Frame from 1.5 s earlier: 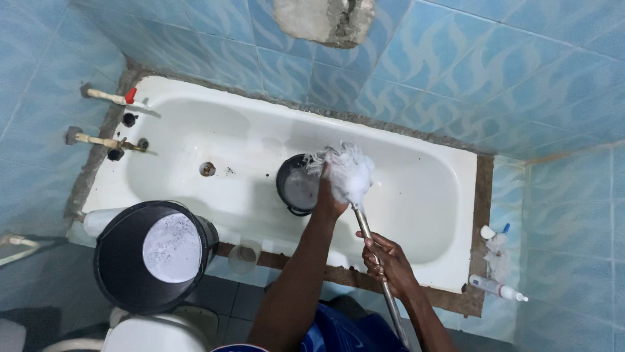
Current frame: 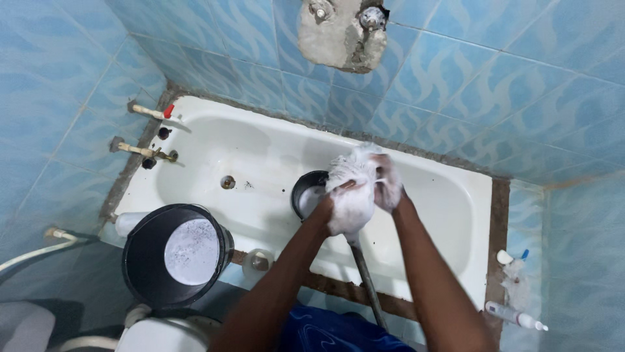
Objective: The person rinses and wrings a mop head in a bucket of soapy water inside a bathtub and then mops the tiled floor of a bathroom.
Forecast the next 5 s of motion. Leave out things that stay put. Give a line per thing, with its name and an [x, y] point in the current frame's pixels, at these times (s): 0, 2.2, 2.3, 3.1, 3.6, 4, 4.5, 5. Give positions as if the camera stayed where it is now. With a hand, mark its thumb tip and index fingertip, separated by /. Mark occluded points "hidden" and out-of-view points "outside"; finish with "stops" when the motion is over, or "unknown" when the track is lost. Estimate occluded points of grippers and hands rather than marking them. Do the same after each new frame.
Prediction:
white string mop with metal handle: [353, 205] [339, 167] [341, 166] [343, 165] [335, 173] [344, 188] [351, 191] [354, 202]
right hand: [370, 156]/[359, 159] [346, 202]/[357, 153] [354, 180]/[366, 153] [339, 177]/[340, 160] [339, 171]/[347, 155] [339, 148]/[327, 135] [344, 129]/[342, 115] [346, 148]/[342, 131]

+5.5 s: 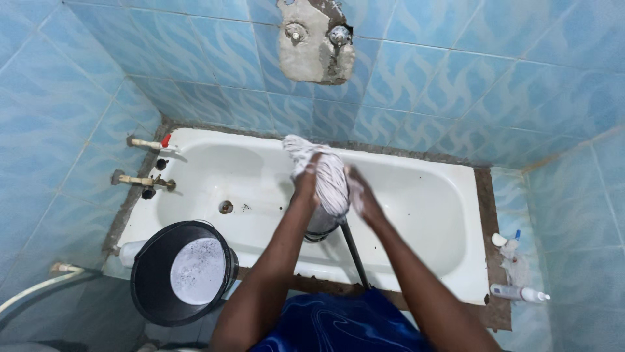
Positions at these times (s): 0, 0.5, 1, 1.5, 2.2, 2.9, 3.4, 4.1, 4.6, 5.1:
white string mop with metal handle: [333, 194] [333, 178] [405, 317] outside outside outside outside outside outside outside
left hand: [319, 154]/[318, 155] [295, 165]/[305, 165] [356, 282]/[356, 259] outside outside outside outside outside outside outside
right hand: [350, 180]/[344, 167] [351, 208]/[344, 201] [356, 286]/[353, 276] outside outside outside outside outside outside outside

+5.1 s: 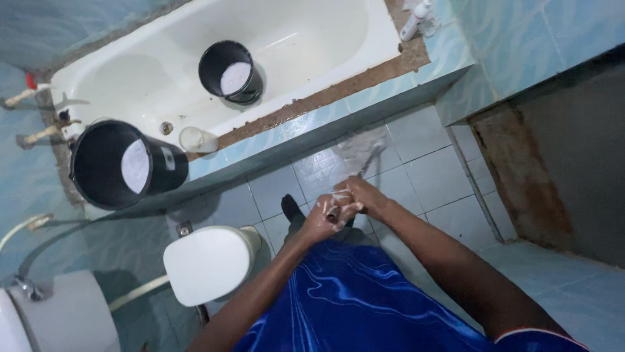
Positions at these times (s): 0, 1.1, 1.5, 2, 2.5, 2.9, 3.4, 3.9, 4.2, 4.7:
white string mop with metal handle: [358, 174] [413, 109] [380, 131] [402, 105] [387, 138] [414, 130] [410, 147] [450, 165] [465, 184] [443, 176]
left hand: [358, 207]/[347, 216] [341, 123]/[344, 126] [293, 125]/[298, 127] [302, 117]/[309, 120] [305, 135]/[317, 136] [297, 135]/[308, 135] [309, 147]/[327, 153] [330, 159]/[343, 156] [316, 139]/[331, 140] [326, 161]/[330, 162]
right hand: [338, 203]/[344, 203] [374, 172]/[378, 164] [338, 219]/[333, 217] [362, 165]/[357, 165] [336, 221]/[324, 217] [364, 180]/[359, 176] [339, 220]/[334, 215] [386, 187]/[382, 178] [396, 203]/[394, 196] [372, 187]/[366, 188]

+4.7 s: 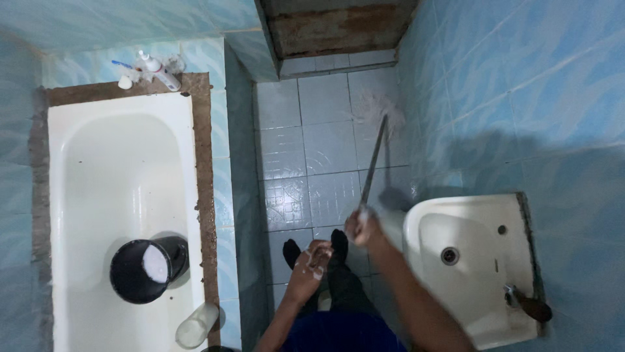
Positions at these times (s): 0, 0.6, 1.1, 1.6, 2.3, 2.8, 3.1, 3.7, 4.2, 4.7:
white string mop with metal handle: [377, 147] [338, 138] [269, 182] [291, 178] [348, 208] [270, 207] [326, 194] [312, 233] [241, 229] [287, 229]
left hand: [329, 254]/[330, 249] [307, 250]/[309, 241] [278, 241]/[287, 253] [303, 261]/[301, 259] [297, 301]/[300, 294] [263, 314]/[262, 314] [311, 300]/[309, 297] [238, 320]/[238, 315] [198, 308]/[209, 314] [238, 292]/[245, 293]
right hand: [361, 208]/[360, 215] [330, 209]/[329, 217] [271, 253]/[278, 254] [282, 225]/[280, 229] [295, 263]/[295, 266] [256, 254]/[256, 262] [310, 240]/[311, 243] [261, 267]/[266, 269] [226, 261]/[224, 272] [250, 290]/[253, 286]

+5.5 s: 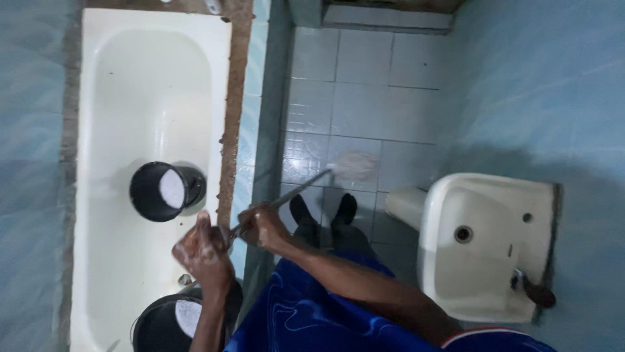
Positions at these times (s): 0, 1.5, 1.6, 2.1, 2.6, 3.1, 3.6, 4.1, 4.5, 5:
white string mop with metal handle: [307, 184] [272, 197] [266, 202] [322, 191] [316, 148] [344, 29] [323, 2] [342, 142] [368, 161] [397, 183]
left hand: [208, 222]/[220, 235] [224, 244]/[215, 248] [249, 239]/[241, 239] [367, 216]/[359, 204] [365, 140]/[351, 155] outside/[357, 2] [380, 58]/[370, 60] [380, 131]/[371, 118] [431, 80]/[424, 72] [450, 114]/[443, 113]
right hand: [248, 222]/[252, 224] [226, 243]/[231, 240] [233, 248]/[238, 248] [344, 207]/[339, 203] [331, 163]/[330, 158] [330, 42]/[327, 50] [356, 12]/[339, 43] [365, 122]/[363, 145] [396, 93]/[390, 111] [428, 124]/[414, 135]

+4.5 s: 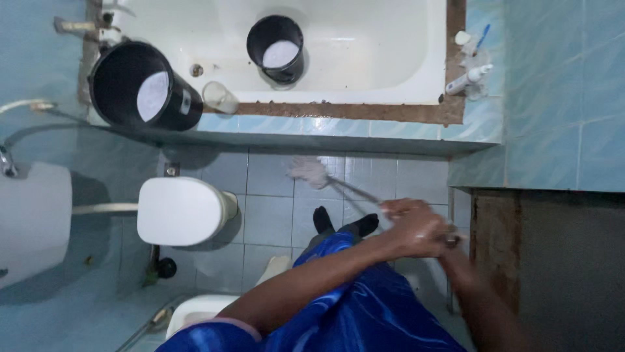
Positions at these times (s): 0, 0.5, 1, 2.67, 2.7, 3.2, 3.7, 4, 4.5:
white string mop with metal handle: [353, 190] [335, 220] [292, 245] [318, 238] [314, 237] [305, 217] [307, 175] [286, 169] [345, 146]
left hand: [442, 240]/[449, 233] [409, 263]/[409, 256] [361, 246]/[355, 243] [384, 207]/[378, 206] [383, 206]/[376, 203] [354, 209]/[344, 203] [311, 232]/[305, 230] [340, 201]/[333, 203] [365, 179]/[358, 182]
right hand: [424, 207]/[406, 205] [395, 237]/[384, 229] [369, 286]/[357, 277] [389, 220]/[384, 215] [390, 216]/[386, 212] [389, 199]/[400, 193] [393, 156]/[394, 155] [343, 143]/[339, 144] [402, 93]/[403, 94]

